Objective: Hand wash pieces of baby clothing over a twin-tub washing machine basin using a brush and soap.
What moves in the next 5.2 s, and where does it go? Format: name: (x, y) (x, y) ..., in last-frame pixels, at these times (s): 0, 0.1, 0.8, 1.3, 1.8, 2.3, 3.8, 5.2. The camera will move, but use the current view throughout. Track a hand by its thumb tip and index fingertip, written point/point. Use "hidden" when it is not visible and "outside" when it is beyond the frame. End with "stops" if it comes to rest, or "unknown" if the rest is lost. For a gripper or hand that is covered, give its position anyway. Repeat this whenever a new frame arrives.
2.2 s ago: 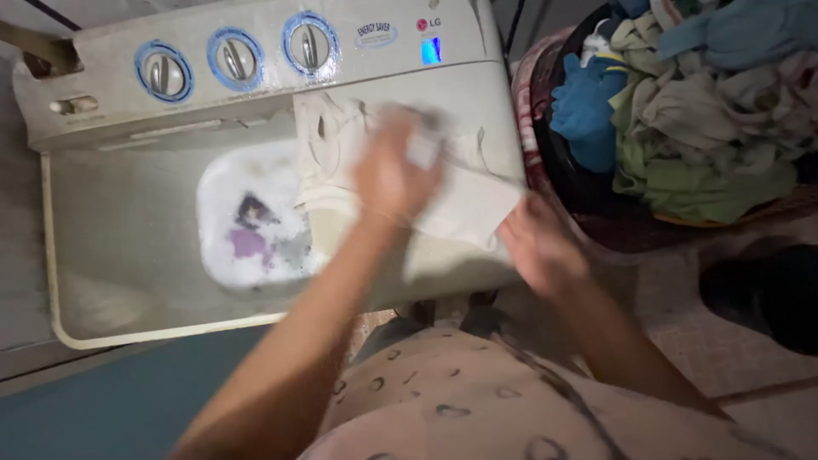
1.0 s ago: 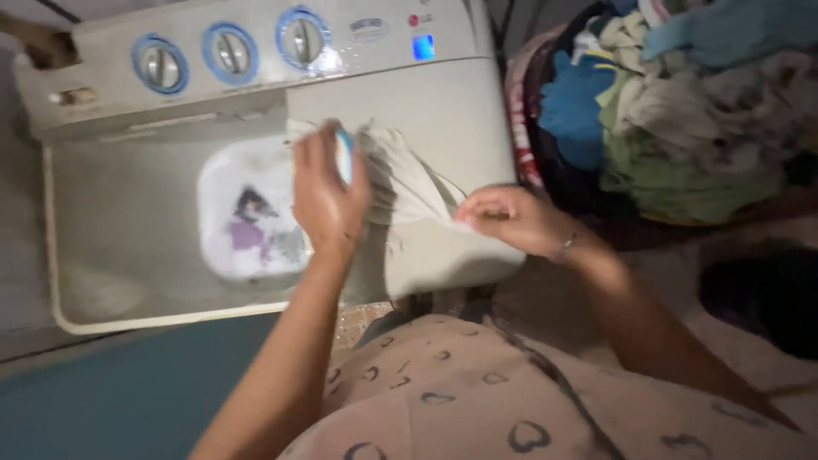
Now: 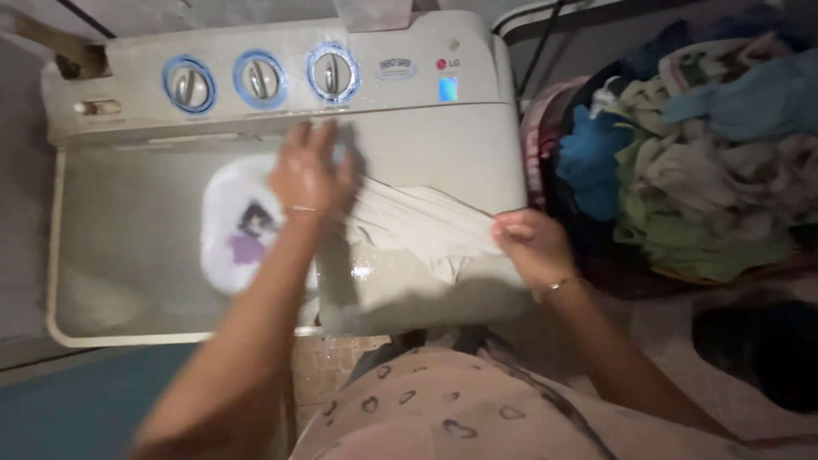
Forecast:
white baby garment: (415, 224) (386, 213) (440, 226) (461, 164) (370, 175) (291, 182) (725, 36) hidden
blue and white scrub brush: (340, 160) (447, 182) (361, 138) (376, 153) stops
navy star-print baby pants: (256, 220) (256, 220) (256, 220) (256, 220) (256, 220) (256, 220) (256, 220) (252, 241)
left hand: (370, 160)/(360, 130) (455, 190)/(438, 161) (371, 135)/(362, 101) (448, 161)/(471, 132) (364, 203)/(368, 163) (290, 226)/(289, 227) (490, 175)/(501, 169) (246, 213)/(250, 216)
right hand: (495, 231)/(496, 225) (482, 242)/(485, 231) (574, 261)/(565, 237) (463, 221)/(474, 158) (359, 161)/(348, 138) (257, 195)/(275, 197) (721, 46)/(749, 4) (250, 265)/(255, 190)

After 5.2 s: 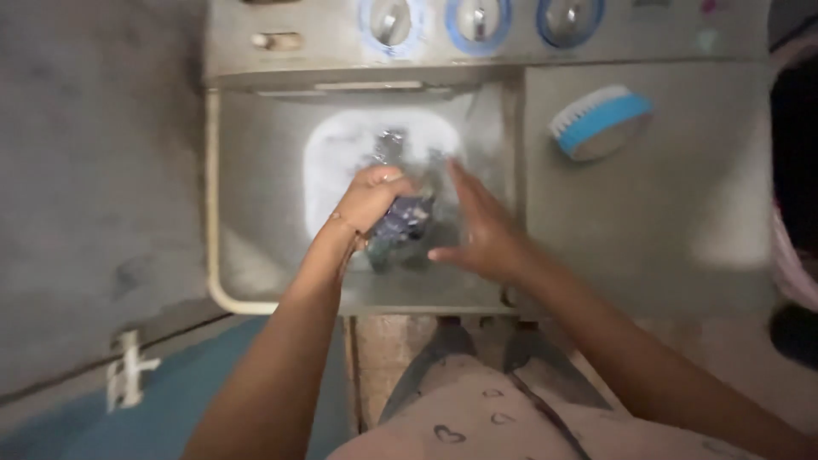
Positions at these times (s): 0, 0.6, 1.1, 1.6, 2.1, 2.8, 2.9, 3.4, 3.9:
blue and white scrub brush: (601, 124) (601, 124) (601, 124) (601, 124) (614, 150) (626, 191) (631, 196) (633, 256) (655, 93)
navy star-print baby pants: (401, 220) (366, 200) (343, 164) (565, 71) (699, 94) (708, 149) (737, 165) outside outside
small pale yellow cloth: hidden (350, 169) (466, 119) (627, 50) outside stops
left hand: (412, 187)/(412, 191) (291, 207)/(348, 187) (398, 206)/(380, 188) (566, 140)/(544, 84) (633, 177)/(644, 108) (636, 240)/(671, 174) (638, 237)/(675, 167) (638, 230)/(653, 204) (605, 50)/(668, 15)
right hand: (433, 254)/(454, 164) (395, 133)/(347, 148) (330, 137)/(343, 125) (616, 73)/(602, 21) (737, 113)/(732, 106) (721, 201)/(731, 198) (752, 190)/(769, 183) outside unknown

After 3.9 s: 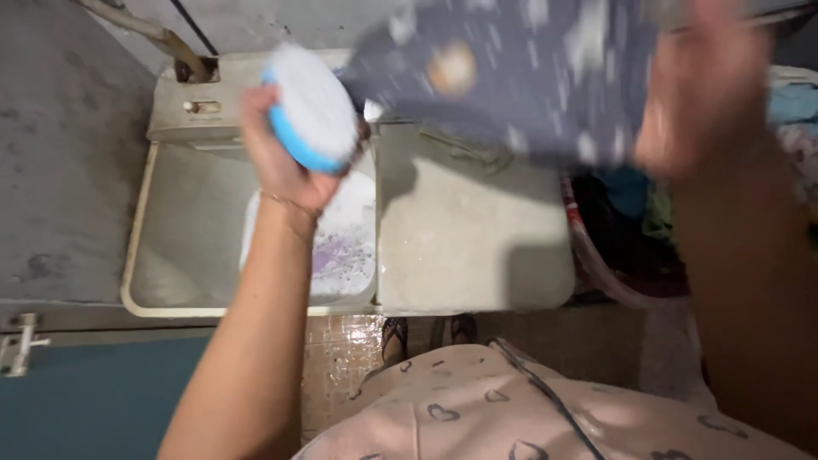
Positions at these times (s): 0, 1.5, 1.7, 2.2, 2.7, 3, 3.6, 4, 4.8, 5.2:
blue and white scrub brush: (311, 109) (436, 153) (436, 153) (436, 153) (436, 153) (436, 153) (460, 165) (400, 192) (420, 208) (473, 230)
navy star-print baby pants: (511, 83) (508, 198) (493, 194) (493, 194) (493, 194) (493, 194) (500, 208) (503, 216) (492, 222) (501, 215)
clear plastic soap container: hidden (465, 31) (481, 26) (502, 136) (474, 102) (450, 21) (458, 60) stops
left hand: (268, 88)/(331, 73) (439, 17)/(412, 6) (430, 36)/(416, 4) (456, 149)/(456, 134) (433, 109)/(425, 106) (431, 42)/(423, 50) (466, 181)/(451, 146) (403, 188)/(392, 168) (425, 217)/(417, 206) (461, 239)/(454, 222)
right hand: outside (569, 212)/(592, 197) (501, 225)/(527, 184) (476, 238)/(512, 182) (470, 237)/(505, 183) (479, 264)/(489, 217) (549, 247)/(566, 243) (578, 264)/(567, 257) (558, 283)/(551, 282) (556, 278)/(548, 275)

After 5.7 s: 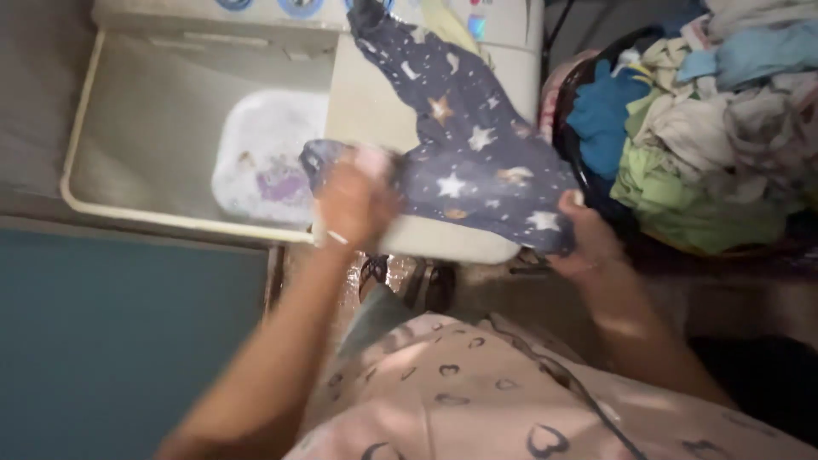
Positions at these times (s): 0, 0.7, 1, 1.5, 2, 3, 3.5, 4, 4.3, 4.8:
blue and white scrub brush: (373, 169) (471, 175) (528, 177) (430, 94) (410, 62) (399, 60) (432, 102) (462, 131) (391, 76) (284, 13)
navy star-print baby pants: (467, 160) (477, 149) (480, 154) (494, 186) (481, 178) (487, 184) (468, 183) (482, 176) (488, 159) (486, 34)
left hand: (389, 189)/(371, 170) (482, 167)/(448, 149) (515, 190)/(514, 162) (431, 126)/(434, 100) (427, 93)/(429, 59) (405, 86)/(407, 58) (430, 128)/(426, 128) (438, 138)/(438, 108) (382, 114)/(400, 101) (317, 64)/(307, 25)
right hand: (558, 191)/(538, 194) (551, 200)/(541, 187) (546, 217)/(529, 209) (557, 232)/(539, 224) (572, 227)/(550, 211) (586, 232)/(575, 222) (553, 218)/(532, 219) (594, 200)/(574, 198) (619, 139)/(573, 128) (575, 149)/(556, 141)

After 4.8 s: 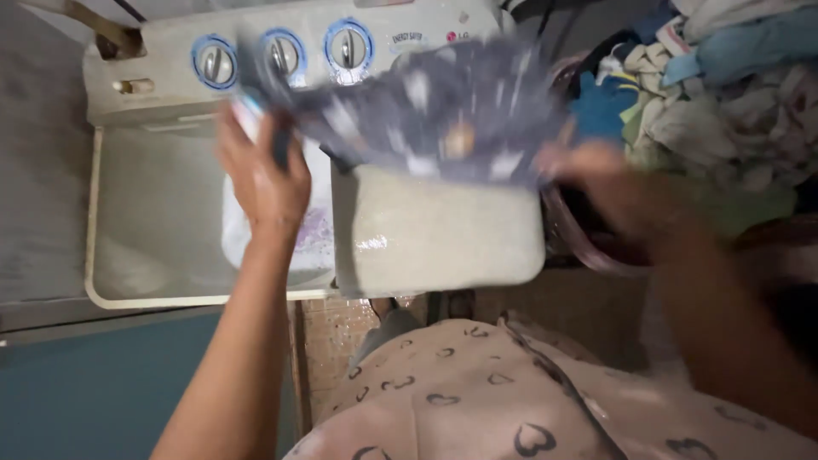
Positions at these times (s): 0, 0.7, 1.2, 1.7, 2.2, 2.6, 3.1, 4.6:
blue and white scrub brush: (253, 118) (494, 226) (363, 158) (343, 177) (477, 228) (473, 201) (385, 151) (367, 165)
navy star-print baby pants: (441, 115) (444, 163) (462, 179) (457, 194) (460, 192) (472, 185) (471, 217) (469, 238)
left hand: (293, 145)/(277, 114) (416, 206)/(406, 173) (381, 177)/(373, 141) (369, 184)/(344, 164) (443, 238)/(434, 201) (452, 212)/(465, 191) (397, 170)/(397, 135) (378, 187)/(375, 149)
right hand: (550, 192)/(531, 183) (521, 229)/(511, 226) (558, 227)/(548, 226) (554, 232)/(527, 217) (546, 219)/(534, 211) (556, 239)/(538, 237) (554, 241)/(538, 236) (572, 239)/(554, 230)

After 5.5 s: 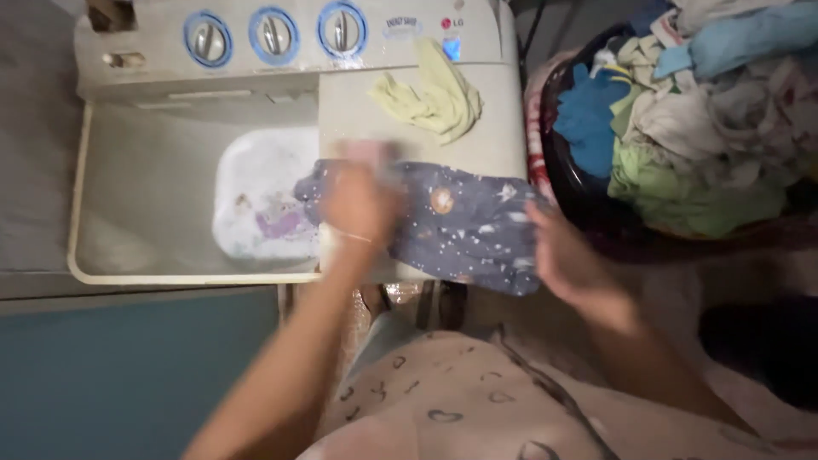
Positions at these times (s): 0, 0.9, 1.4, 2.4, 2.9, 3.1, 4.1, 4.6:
blue and white scrub brush: (371, 160) (235, 90) (335, 136) (386, 148) stops
navy star-print baby pants: (447, 220) (447, 128) (465, 180) (499, 169) (450, 93) (390, 89) (168, 127) (357, 88)
left hand: (400, 193)/(381, 156) (277, 111)/(271, 89) (349, 146)/(336, 111) (496, 228)/(498, 118) (433, 92)/(453, 38) (366, 117)/(336, 66) (223, 159)/(207, 153) (343, 94)/(334, 20)
right hand: (588, 212)/(568, 209) (549, 139)/(509, 146) (573, 224)/(563, 230) (574, 119)/(531, 130) (438, 152)/(438, 125) (419, 89)/(408, 88) (141, 123)/(153, 125) (359, 83)/(374, 45)

